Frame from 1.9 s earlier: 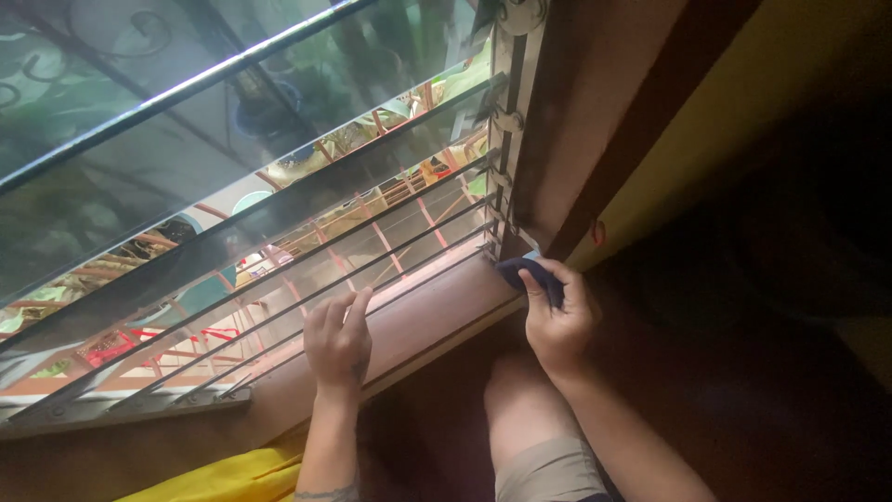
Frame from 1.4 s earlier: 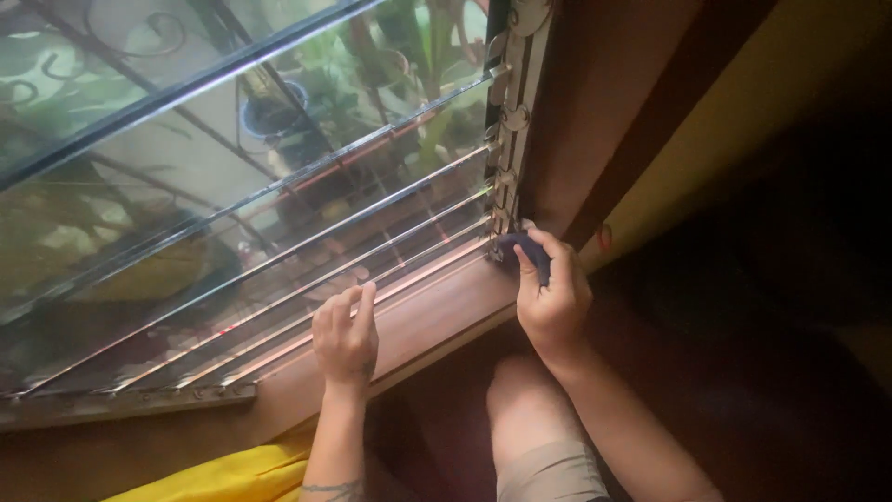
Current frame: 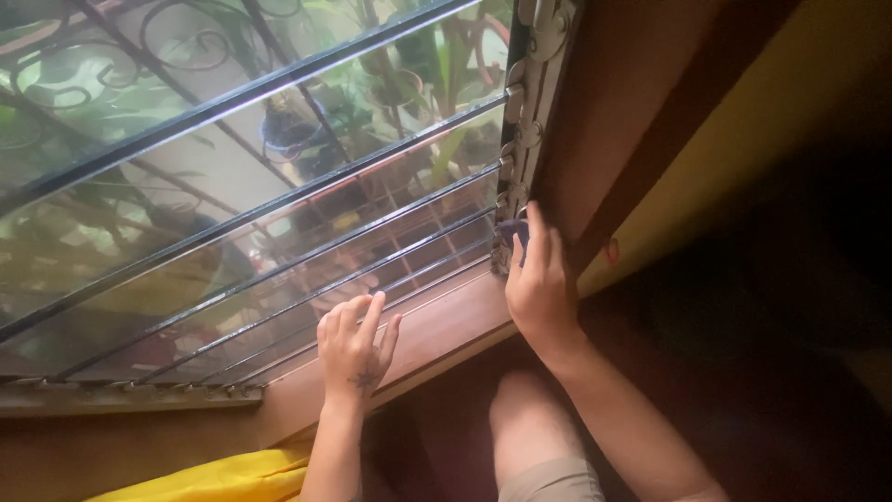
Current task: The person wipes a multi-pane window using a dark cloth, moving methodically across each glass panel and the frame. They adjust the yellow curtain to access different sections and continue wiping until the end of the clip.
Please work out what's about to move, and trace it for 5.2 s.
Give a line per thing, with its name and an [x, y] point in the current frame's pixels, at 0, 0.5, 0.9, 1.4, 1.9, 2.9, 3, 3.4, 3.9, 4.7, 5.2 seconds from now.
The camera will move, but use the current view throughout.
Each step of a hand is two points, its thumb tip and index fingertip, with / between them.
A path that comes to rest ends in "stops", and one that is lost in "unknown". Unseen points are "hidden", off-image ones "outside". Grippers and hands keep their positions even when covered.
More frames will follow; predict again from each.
dark cloth: [513, 231] [502, 254] [488, 262] [462, 284] [414, 311] [403, 342] [405, 337] [393, 338] [326, 367] [330, 373] [452, 302]
left hand: [396, 317]/[380, 296] [398, 321]/[380, 298] [388, 328]/[371, 306] [367, 344]/[343, 327] [339, 371]/[298, 346] [284, 427]/[245, 421] [283, 431]/[246, 424] [285, 438]/[248, 431] [273, 458]/[230, 449] [321, 419]/[276, 404] [370, 390]/[331, 365]
right hand: [520, 235]/[530, 202] [506, 257]/[509, 230] [495, 267]/[493, 247] [470, 286]/[465, 265] [422, 309]/[413, 279] [403, 330]/[403, 318] [407, 326]/[409, 314] [386, 363]/[378, 338] [313, 416]/[310, 371] [333, 415]/[318, 386] [441, 336]/[439, 303]

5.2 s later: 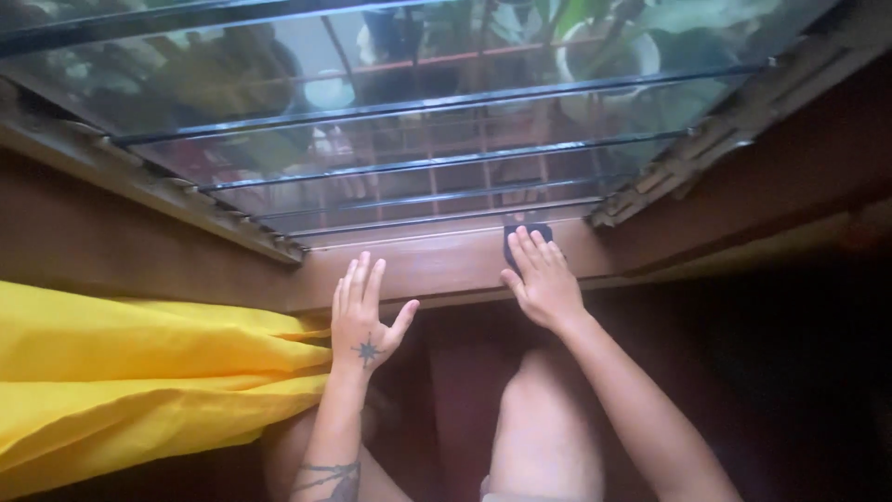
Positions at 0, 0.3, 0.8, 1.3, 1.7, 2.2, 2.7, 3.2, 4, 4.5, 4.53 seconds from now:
dark cloth: [527, 241] [574, 246] [589, 273] [570, 288] [527, 297] [504, 357] outside outside hidden hidden hidden
left hand: [417, 302]/[384, 261] [440, 305]/[407, 259] [443, 319]/[406, 269] [435, 337]/[389, 280] [412, 346]/[358, 282] [381, 403]/[318, 308] outside unknown
right hand: [502, 273]/[510, 237] [536, 276]/[561, 235] [590, 283]/[590, 263] [557, 288]/[570, 277] [521, 296]/[527, 244] [492, 352]/[506, 285] outside/[394, 443] unknown

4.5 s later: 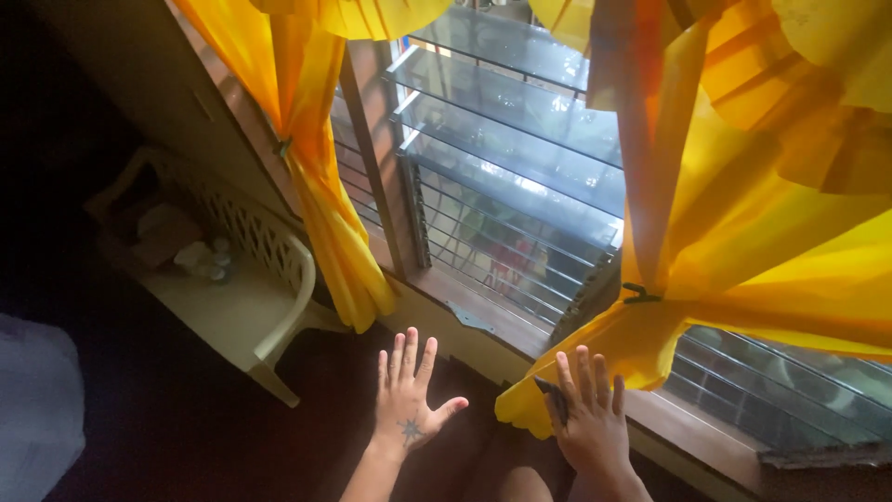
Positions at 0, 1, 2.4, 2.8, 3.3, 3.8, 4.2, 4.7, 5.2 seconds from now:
dark cloth: [553, 399] [508, 334] [524, 283] [524, 284] [522, 269] [558, 245] [588, 230] [563, 210] hidden
left hand: [467, 403]/[432, 339] [434, 342]/[401, 294] [454, 268]/[441, 216] [456, 261]/[449, 212] [455, 238]/[454, 207] [457, 198]/[459, 177] [465, 202]/[465, 169] stops
right hand: [545, 397]/[559, 356] [504, 333]/[513, 297] [520, 284]/[542, 254] [521, 285]/[545, 256] [519, 262]/[541, 252] [566, 241]/[572, 244] [588, 219]/[606, 224] [533, 200]/[558, 193] [485, 170]/[506, 154]

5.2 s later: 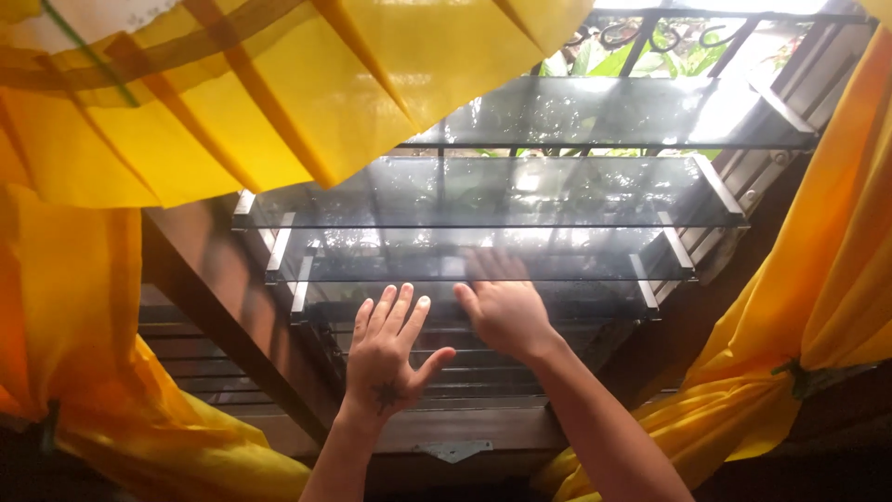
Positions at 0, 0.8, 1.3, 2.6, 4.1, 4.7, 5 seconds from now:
left hand: [454, 354]/[425, 302] [440, 349]/[405, 296] [440, 349]/[405, 294] [437, 351]/[406, 298] [386, 364]/[335, 312] [365, 383]/[301, 330] [361, 384]/[303, 330]
right hand: [451, 290]/[464, 255] [560, 304]/[563, 272] [478, 286]/[493, 252] [556, 274]/[562, 267] [420, 303]/[425, 261] [322, 307]/[328, 270] [306, 320]/[303, 280]

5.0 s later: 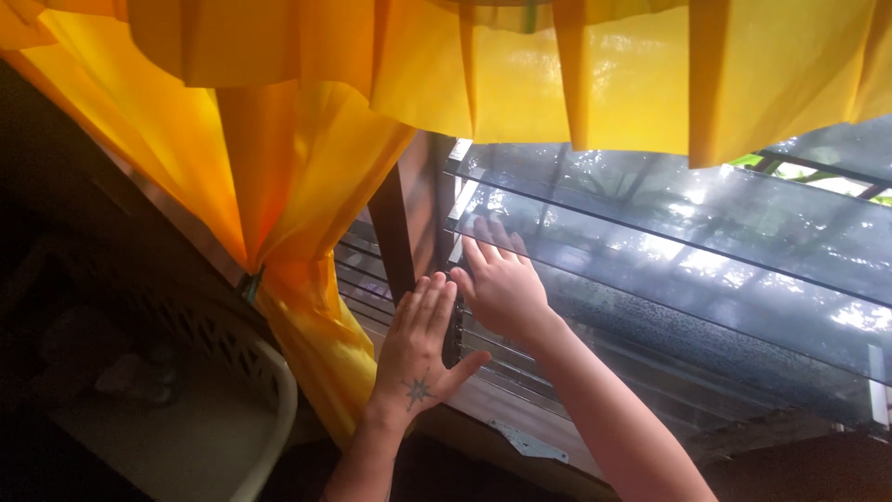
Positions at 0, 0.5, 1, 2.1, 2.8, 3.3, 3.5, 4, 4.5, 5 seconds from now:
dark cloth: hidden hidden hidden hidden hidden [812, 387] [833, 440] outside [884, 345] [880, 339]
left hand: [490, 355]/[453, 282] [488, 354]/[457, 285] [486, 362]/[455, 294] [523, 347]/[501, 278] [569, 344]/[554, 277] [569, 344]/[554, 281] [575, 343]/[560, 293] [592, 348]/[574, 301] [603, 326]/[587, 256] [606, 328]/[588, 255]
right hand: [454, 273]/[461, 234] [526, 337]/[509, 289] [545, 292]/[554, 265] [525, 293]/[539, 253] [731, 352]/[759, 324] [777, 398]/[808, 369] [882, 445]/[824, 418] outside [827, 340]/[849, 306] [643, 266]/[667, 252]

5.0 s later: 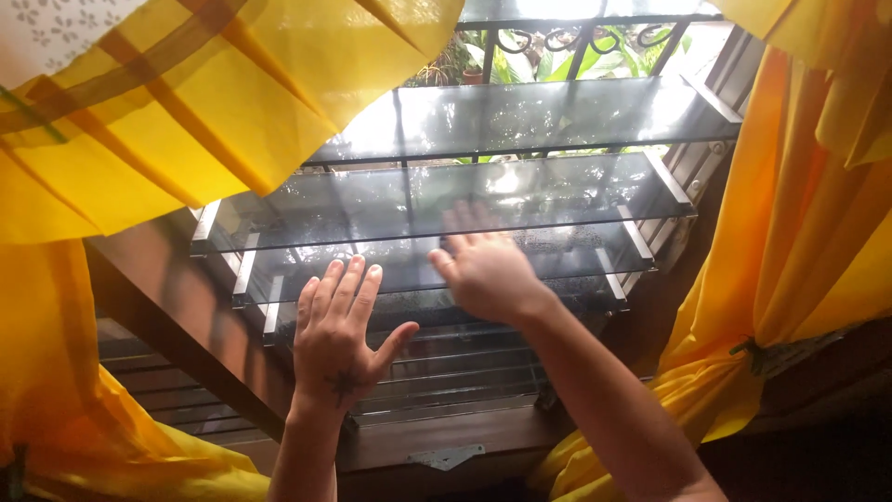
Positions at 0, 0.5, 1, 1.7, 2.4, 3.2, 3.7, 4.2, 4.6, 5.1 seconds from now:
dark cloth: [584, 246] [583, 243] [581, 240] [437, 271] [593, 238] [470, 276] [591, 247] [522, 243] [464, 249] [371, 253]
left hand: [416, 326]/[377, 272] [413, 324]/[374, 271] [412, 325]/[372, 272] [414, 322]/[374, 273] [415, 323]/[375, 272] [414, 325]/[374, 273] [415, 326]/[374, 273] [408, 329]/[367, 265] [382, 335]/[333, 271] [338, 358]/[284, 300]
right hand: [426, 262]/[444, 242] [475, 302]/[469, 256] [562, 249]/[566, 226] [423, 293]/[415, 250] [569, 242]/[578, 241] [456, 299]/[449, 252] [576, 266]/[579, 230] [510, 257]/[516, 228] [451, 265]/[453, 232] [336, 281]/[343, 244]

